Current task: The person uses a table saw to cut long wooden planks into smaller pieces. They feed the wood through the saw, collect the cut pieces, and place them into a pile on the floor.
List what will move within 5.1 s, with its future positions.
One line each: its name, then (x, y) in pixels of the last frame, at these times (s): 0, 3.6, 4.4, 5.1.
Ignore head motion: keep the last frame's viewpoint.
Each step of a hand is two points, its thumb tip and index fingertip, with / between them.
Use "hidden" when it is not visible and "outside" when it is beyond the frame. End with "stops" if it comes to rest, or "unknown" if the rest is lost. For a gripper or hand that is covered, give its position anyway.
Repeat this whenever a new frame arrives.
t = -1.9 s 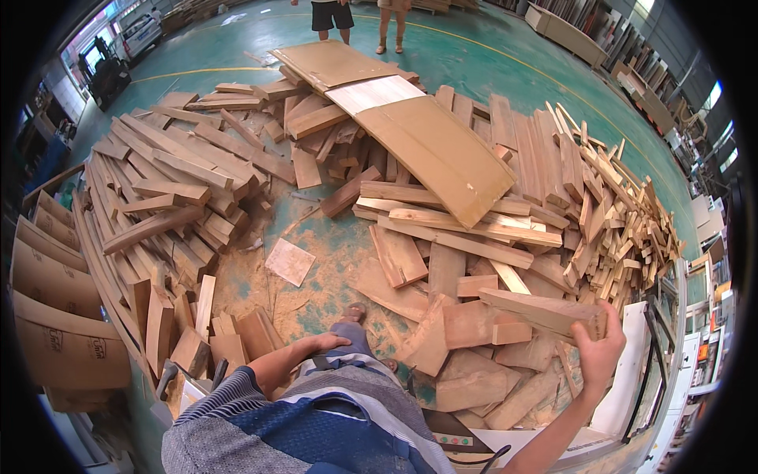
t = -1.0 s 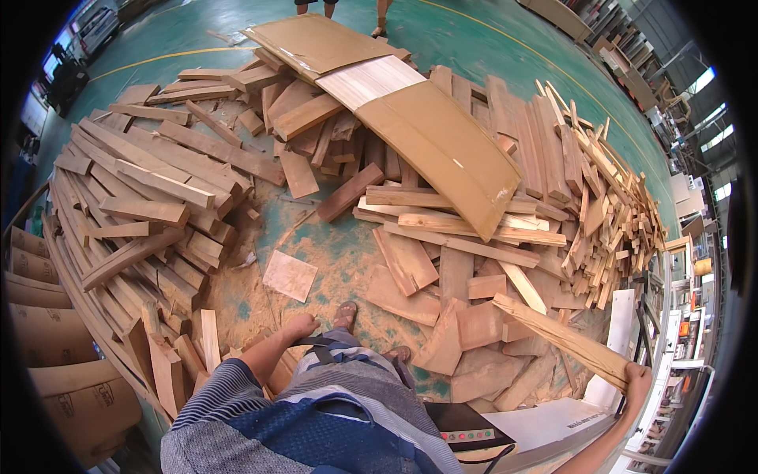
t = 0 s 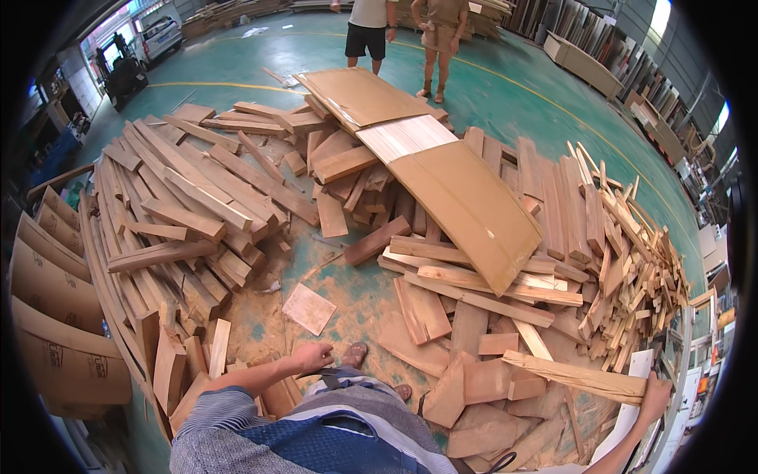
light wooden plank: (577, 376) (588, 357) (588, 364) (586, 365)
left hand: (332, 359)/(326, 356) (321, 407)/(340, 384) outside outside
right hand: (656, 374)/(660, 386) (671, 325)/(678, 333) (669, 343)/(674, 352) (668, 344)/(672, 356)

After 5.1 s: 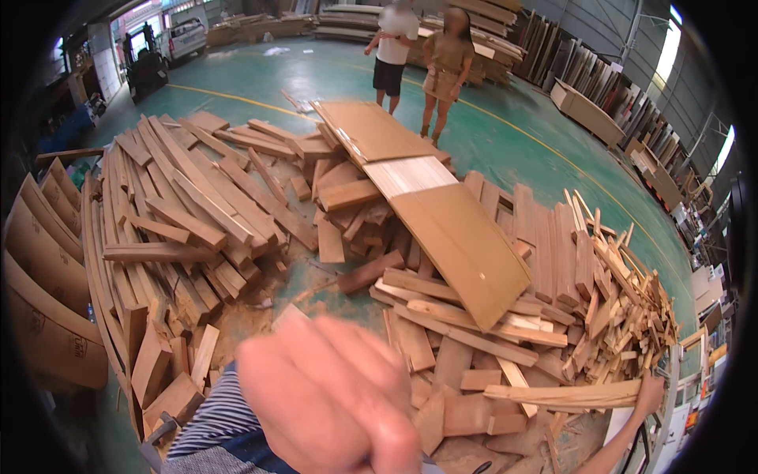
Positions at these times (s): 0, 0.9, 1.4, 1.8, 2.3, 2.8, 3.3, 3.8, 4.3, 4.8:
light wooden plank: (566, 395) (565, 387) (566, 389) (565, 385) (560, 387) (558, 405) (553, 413) (549, 406) (556, 395) (565, 387)
left hand: outside/(317, 439) (314, 422)/(387, 359) (299, 380)/(295, 377) (270, 380)/(269, 381) (286, 360)/(281, 368) (296, 361)/(289, 356) (334, 335)/(328, 327) (306, 353)/(302, 350) (295, 356)/(290, 347) (318, 353)/(310, 352)
right hand: (649, 371)/(655, 383) (649, 361)/(656, 368) (648, 365)/(653, 374) (647, 357)/(655, 365) (646, 360)/(654, 370) (644, 395)/(648, 410) (637, 413)/(640, 428) (631, 405)/(638, 418) (635, 381)/(644, 396) (648, 362)/(658, 373)

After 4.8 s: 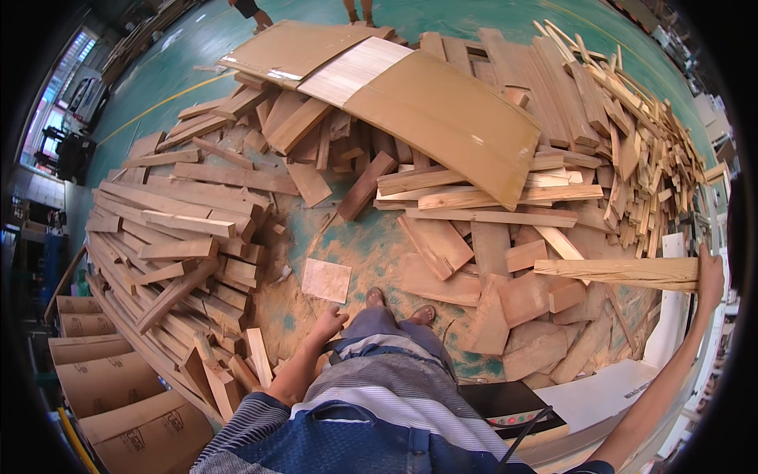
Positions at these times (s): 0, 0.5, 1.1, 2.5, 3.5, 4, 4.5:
light wooden plank: (619, 271) (611, 267) (566, 302) (497, 190) (439, 218) (411, 231) (382, 178)
left hand: (347, 315)/(341, 316) (316, 264)/(311, 266) (327, 113)/(324, 105) (281, 244)/(278, 245) (325, 175)/(323, 179) (342, 167)/(350, 176) (344, 167)/(352, 194)
right hand: (703, 247)/(713, 258) (703, 250)/(716, 264) (645, 369)/(656, 389) (589, 183)/(619, 227) (500, 159)/(524, 144) (421, 199)/(432, 183) (324, 185)/(327, 180)

